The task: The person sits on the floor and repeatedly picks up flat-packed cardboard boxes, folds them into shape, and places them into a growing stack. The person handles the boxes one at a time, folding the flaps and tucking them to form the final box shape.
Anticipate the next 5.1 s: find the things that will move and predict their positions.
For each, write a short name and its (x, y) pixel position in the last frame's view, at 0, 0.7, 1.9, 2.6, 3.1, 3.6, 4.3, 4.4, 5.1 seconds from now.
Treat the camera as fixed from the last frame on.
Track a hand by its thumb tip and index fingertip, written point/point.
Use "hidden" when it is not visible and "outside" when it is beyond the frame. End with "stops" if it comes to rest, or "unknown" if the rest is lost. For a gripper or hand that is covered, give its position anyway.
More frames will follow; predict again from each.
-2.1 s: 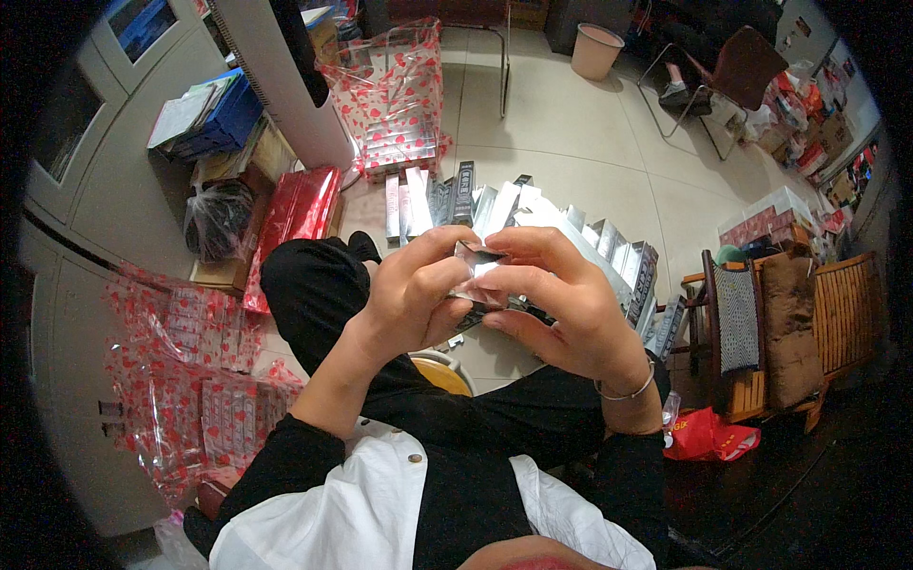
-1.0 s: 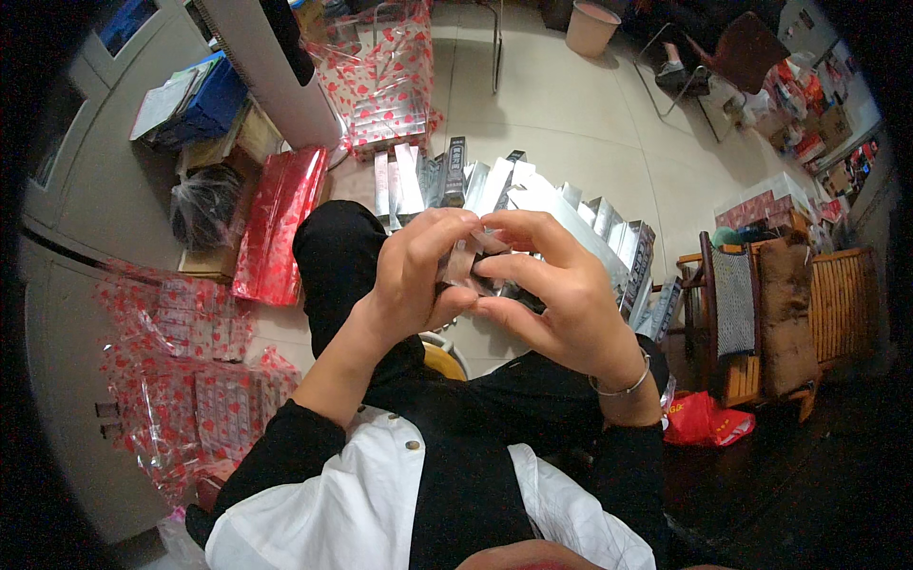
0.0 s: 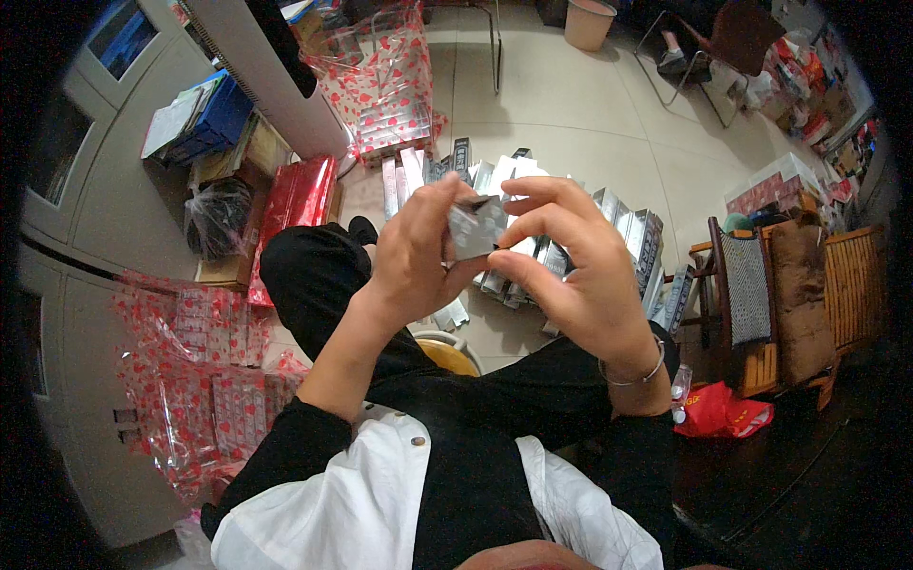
silver and black cardboard box: (475, 228) (462, 230) (480, 254) (482, 254) (479, 257) (465, 249) (439, 267) stops
left hand: (493, 255)/(454, 168) (471, 245)/(456, 191) (496, 287)/(458, 212) (500, 300)/(481, 248) (482, 305)/(476, 247) (482, 269)/(472, 219) (432, 272)/(450, 225) (427, 269)/(449, 223) (418, 286)/(445, 211)
right hand: (507, 257)/(519, 239) (499, 247)/(490, 233) (511, 256)/(500, 215) (512, 257)/(504, 233) (509, 300)/(506, 249) (495, 260)/(490, 244) (455, 302)/(467, 251) (453, 303)/(452, 261) (462, 303)/(456, 259)

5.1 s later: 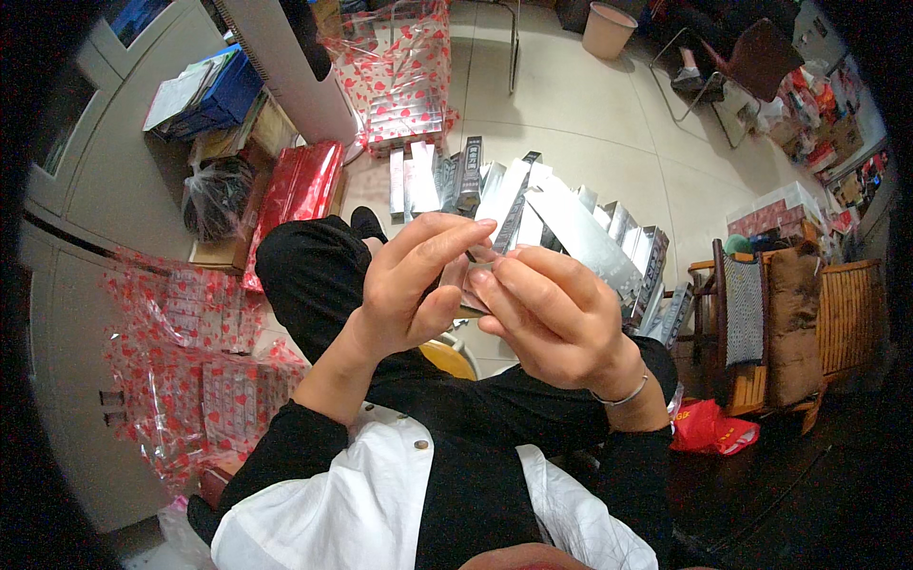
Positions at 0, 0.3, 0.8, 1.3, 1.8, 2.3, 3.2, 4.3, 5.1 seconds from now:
silver and black cardboard box: (468, 278) (472, 279) (473, 283) (461, 282) (460, 277) (460, 231) (445, 234) hidden hidden
silver and black cardboard box: (582, 234) (582, 234) (582, 234) (582, 234) (582, 234) (582, 234) (582, 234) (570, 220) (488, 257)
left hand: (458, 303)/(482, 222) (460, 310)/(485, 220) (460, 313)/(482, 228) (449, 340)/(438, 217) (438, 337)/(430, 215) (490, 335)/(492, 272) (438, 219)/(402, 169) (425, 230)/(419, 197) (445, 209)/(530, 193)
right hand: (489, 317)/(491, 274) (488, 319)/(490, 283) (489, 329)/(491, 294) (477, 322)/(489, 260) (474, 327)/(488, 265) (524, 225)/(478, 251) (467, 304)/(464, 271) (565, 252)/(594, 216) (563, 174)/(585, 137)

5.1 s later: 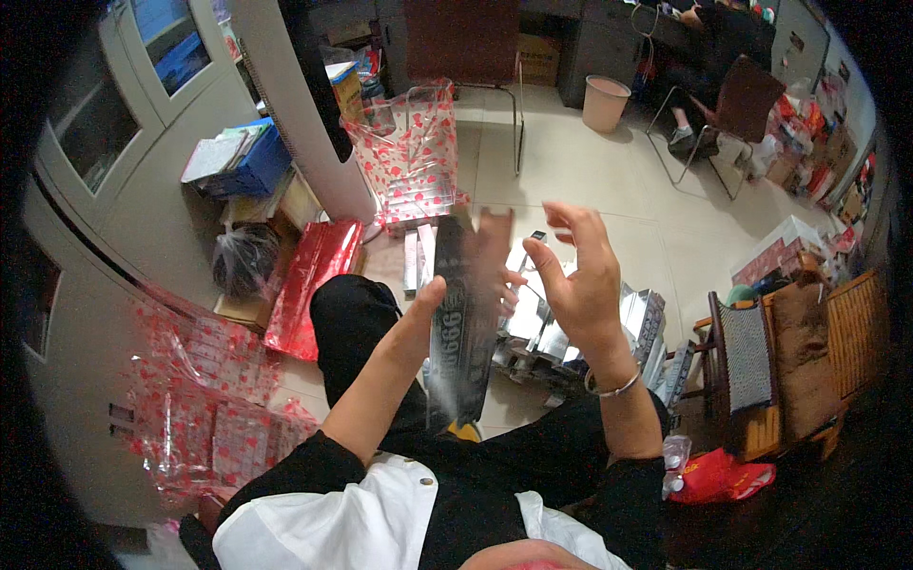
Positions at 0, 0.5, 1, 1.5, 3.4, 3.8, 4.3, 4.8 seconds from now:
silver and black cardboard box: (465, 313) (460, 333) (464, 352) (488, 297) (476, 301) (457, 306) (443, 322) (450, 337)
left hand: (431, 276)/(508, 264) (428, 303)/(506, 288) (462, 325)/(516, 311) (500, 272)/(501, 253) (453, 331)/(475, 308) (422, 287)/(436, 279) (424, 308)/(441, 246) (426, 319)/(428, 232)
right hand: (530, 245)/(547, 212) (517, 262)/(520, 246) (522, 292)/(519, 286) (508, 246)/(494, 271) (459, 354)/(467, 280) (473, 339)/(492, 280) (458, 355)/(448, 330) (467, 367)/(454, 348)

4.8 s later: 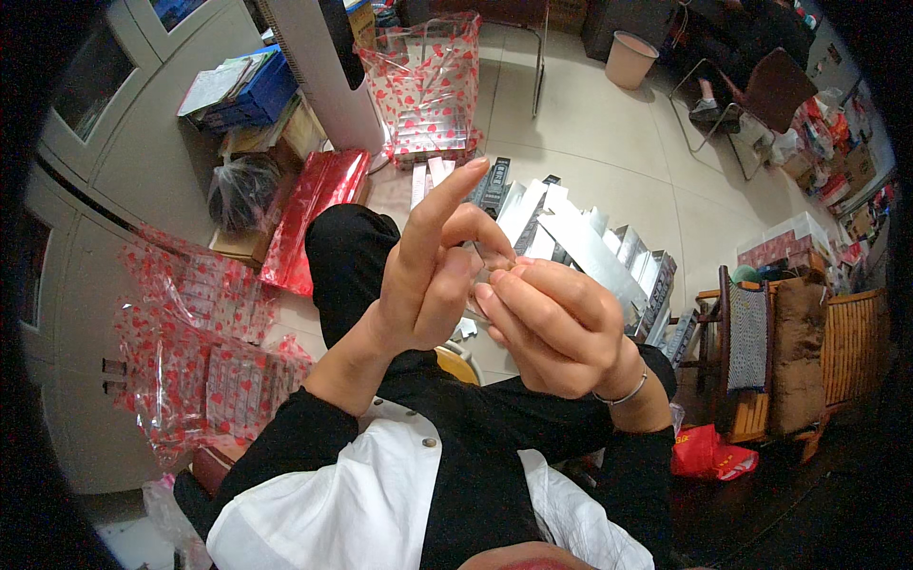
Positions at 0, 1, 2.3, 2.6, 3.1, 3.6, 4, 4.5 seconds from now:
silver and black cardboard box: (488, 278) (481, 233) (479, 225) (488, 231) (498, 265) (474, 270) (477, 273) (477, 281)
left hand: (460, 255)/(474, 155) (548, 358)/(569, 355) (457, 277)/(468, 199) (464, 228)/(472, 198) (481, 245)/(500, 241) (445, 246)/(480, 230) (459, 254)/(490, 232) (454, 275)/(487, 235)
right hand: (500, 313)/(490, 291) (530, 208)/(481, 238) (474, 289)/(487, 216) (472, 277)/(495, 213) (490, 318)/(494, 279) (477, 311)/(475, 285) (479, 317)/(478, 295) (473, 333)/(472, 309)

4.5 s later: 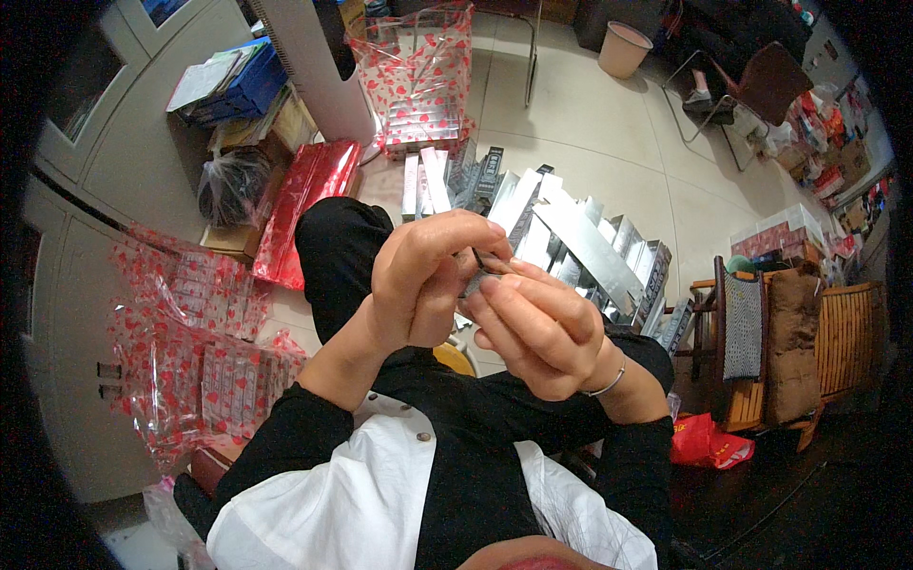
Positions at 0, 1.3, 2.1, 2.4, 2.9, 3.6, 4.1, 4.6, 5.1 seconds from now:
silver and black cardboard box: (479, 274) (510, 225) hidden hidden hidden hidden hidden hidden hidden
silver and black cardboard box: (588, 247) (588, 247) (576, 229) (576, 225) (523, 202) (578, 308) (596, 262) (675, 255) (642, 242)
left hand: (457, 267)/(490, 226) (465, 183)/(463, 175) (463, 219)/(454, 180) (486, 242)/(480, 214) (488, 192)/(512, 167) (488, 289)/(544, 253) (554, 237)/(549, 227) (513, 326)/(535, 332) (527, 336)/(538, 297)
right hand: (475, 326)/(473, 302) (522, 188)/(487, 203) (567, 263)/(595, 229) (567, 255)/(593, 230) (496, 257)/(518, 200) (550, 253)/(561, 235) (593, 162)/(568, 206) (674, 198)/(584, 131) (591, 261)/(561, 155)

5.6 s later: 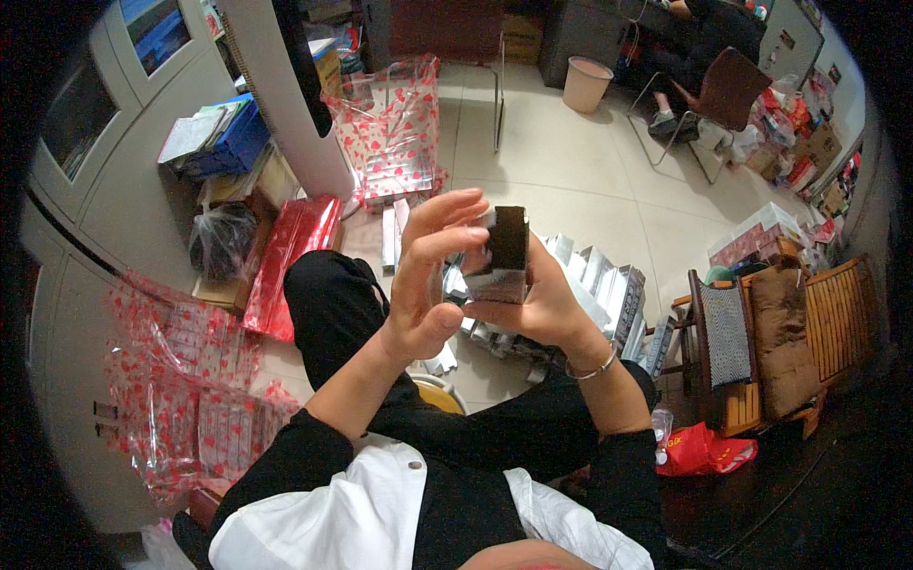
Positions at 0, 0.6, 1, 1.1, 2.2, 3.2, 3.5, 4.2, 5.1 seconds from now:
silver and black cardboard box: (495, 259) (473, 279) (464, 282) (463, 283) (461, 291) (460, 291) (455, 292) stops
left hand: (451, 317)/(486, 235) (436, 253)/(461, 248) (448, 268)/(478, 259) (434, 267)/(470, 251) (433, 284)/(465, 262) (431, 282)/(463, 256) (432, 283)/(459, 251) (429, 290)/(453, 242) (431, 282)/(450, 232)
right hand: (465, 317)/(476, 238) (464, 329)/(491, 251) (465, 325)/(465, 289) (462, 329)/(460, 296) (472, 330)/(460, 311) (469, 328)/(457, 311) (464, 332)/(452, 315) (471, 330)/(461, 303) (471, 323)/(459, 299)

